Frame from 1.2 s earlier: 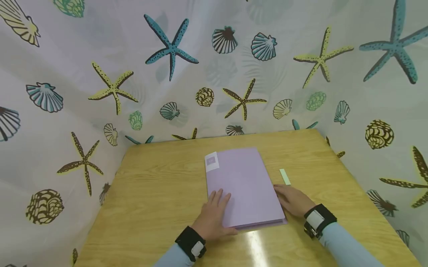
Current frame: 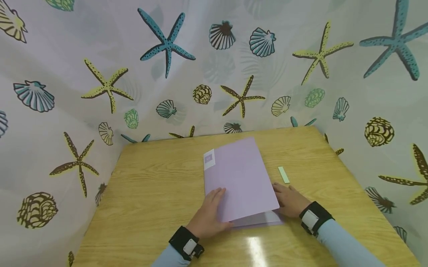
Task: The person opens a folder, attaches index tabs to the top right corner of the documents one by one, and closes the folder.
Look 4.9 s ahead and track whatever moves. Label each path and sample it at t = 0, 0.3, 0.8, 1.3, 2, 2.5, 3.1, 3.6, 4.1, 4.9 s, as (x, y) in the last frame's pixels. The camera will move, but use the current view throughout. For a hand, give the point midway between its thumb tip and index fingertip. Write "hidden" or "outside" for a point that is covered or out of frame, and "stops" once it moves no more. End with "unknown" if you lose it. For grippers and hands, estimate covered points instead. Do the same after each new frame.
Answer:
purple folder: (241, 184) (240, 183) (238, 187) (228, 186) (222, 187) (222, 188) (222, 190) (224, 190) (226, 190) (222, 187)
left hand: (230, 202) (226, 201) (214, 194) (178, 184) (178, 197) (205, 204) (209, 209) (211, 210) (212, 209) (208, 207)
right hand: (267, 196) (269, 196) (275, 196) (278, 196) stops

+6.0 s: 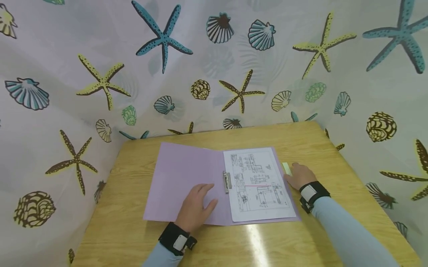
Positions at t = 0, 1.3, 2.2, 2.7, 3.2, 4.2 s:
pale green index tab pad: (287, 169) (235, 199) (231, 201) (230, 196) (229, 196) (234, 192)
left hand: (217, 189) (231, 193) (232, 198) (230, 194) (232, 193) (226, 188)
right hand: (287, 168) (240, 196) (237, 198) (235, 191) (232, 193) (233, 190)

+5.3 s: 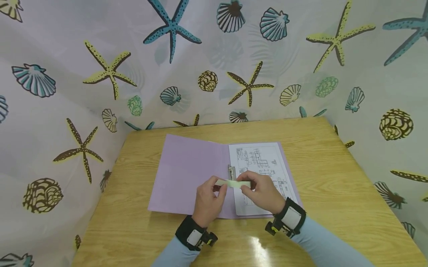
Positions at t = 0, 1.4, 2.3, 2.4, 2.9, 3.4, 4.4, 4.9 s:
pale green index tab pad: (241, 184) (290, 169) (296, 171) (296, 172) (297, 173) stops
single pale green index tab: (224, 182) (220, 185) (221, 187) (221, 186) (221, 186) (225, 198) (230, 198) (238, 194)
left hand: (227, 181) (223, 183) (223, 184) (223, 184) (224, 185) (227, 197) (234, 194) (236, 193)
right hand: (239, 182) (289, 163) (296, 170) (297, 171) (290, 160) (237, 187) (238, 190) (236, 191)

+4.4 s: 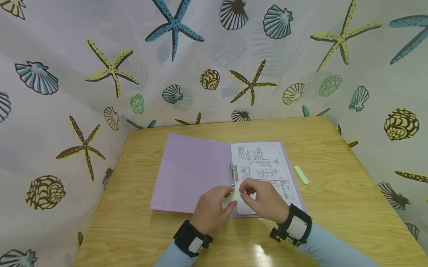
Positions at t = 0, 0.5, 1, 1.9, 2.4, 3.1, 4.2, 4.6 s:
single pale green index tab: (232, 197) (240, 194) (262, 167) (277, 153) (277, 154) (276, 154) stops
left hand: (235, 193) (237, 192) (235, 186) (257, 206) stops
right hand: (240, 190) (237, 190) (261, 164) (277, 150) (274, 152) stops

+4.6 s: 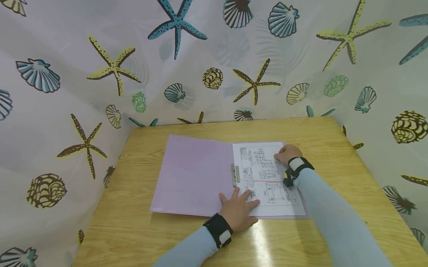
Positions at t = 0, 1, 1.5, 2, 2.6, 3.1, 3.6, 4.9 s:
single pale green index tab: (276, 156) (278, 157) (279, 156) (282, 155) (287, 154) stops
right hand: (276, 154) (278, 153) (283, 151) (291, 147) (273, 157) (272, 161) stops

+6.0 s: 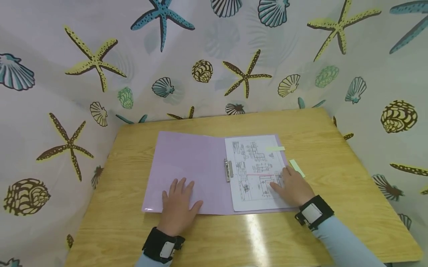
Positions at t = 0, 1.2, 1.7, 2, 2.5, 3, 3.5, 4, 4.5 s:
white technical drawing sheet: (258, 173) (258, 173) (257, 173) (258, 173) (259, 173) (260, 172) (258, 171) (247, 172) (230, 164)
left hand: (200, 188) (179, 190) (179, 189) unknown
right hand: (276, 173) (272, 178) (269, 178) (269, 178) (278, 174) (283, 168) (277, 164) (255, 163) (236, 175)

